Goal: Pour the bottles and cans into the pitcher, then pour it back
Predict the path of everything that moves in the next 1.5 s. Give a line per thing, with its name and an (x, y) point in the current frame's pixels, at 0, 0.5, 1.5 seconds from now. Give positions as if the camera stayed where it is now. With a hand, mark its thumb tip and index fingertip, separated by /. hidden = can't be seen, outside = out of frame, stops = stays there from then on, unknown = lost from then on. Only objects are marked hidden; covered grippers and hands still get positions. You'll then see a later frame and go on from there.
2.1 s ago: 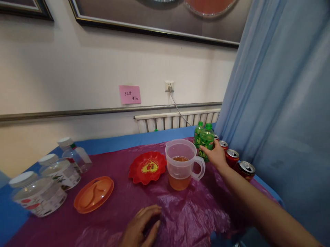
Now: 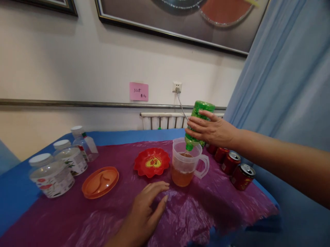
green plastic bottle: (199, 123) (203, 126) (196, 138)
left hand: (164, 197)/(170, 188) (162, 202)/(168, 194) (152, 221)/(151, 193)
right hand: (199, 130)/(186, 134) (203, 131)/(191, 133) (191, 152)/(196, 130)

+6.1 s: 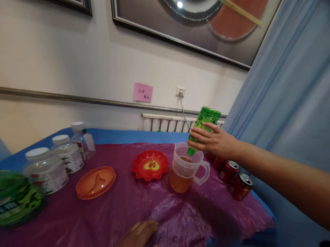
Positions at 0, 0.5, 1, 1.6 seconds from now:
green plastic bottle: (203, 129) (208, 129) (211, 128) (111, 245)
right hand: (201, 143)/(190, 143) (203, 142)/(192, 141) (209, 135)/(205, 120) outside/(115, 210)

